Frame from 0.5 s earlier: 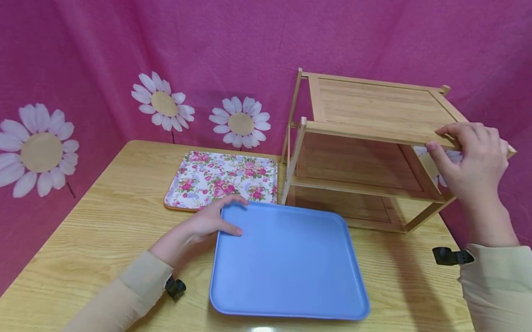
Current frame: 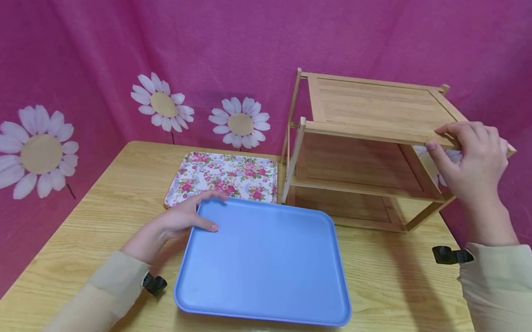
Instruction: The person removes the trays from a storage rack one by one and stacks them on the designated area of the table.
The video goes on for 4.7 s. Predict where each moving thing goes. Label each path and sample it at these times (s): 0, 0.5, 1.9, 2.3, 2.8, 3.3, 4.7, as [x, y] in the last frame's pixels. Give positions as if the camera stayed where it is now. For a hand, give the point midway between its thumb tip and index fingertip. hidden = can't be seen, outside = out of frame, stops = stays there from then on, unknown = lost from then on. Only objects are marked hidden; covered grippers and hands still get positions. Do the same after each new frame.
blue plastic tray: [264, 256] [236, 253] [197, 214] [201, 198] [208, 194] [211, 187] [223, 182]
left hand: [229, 211] [201, 209] [157, 184] [163, 175] [176, 172] [180, 167] [195, 171]

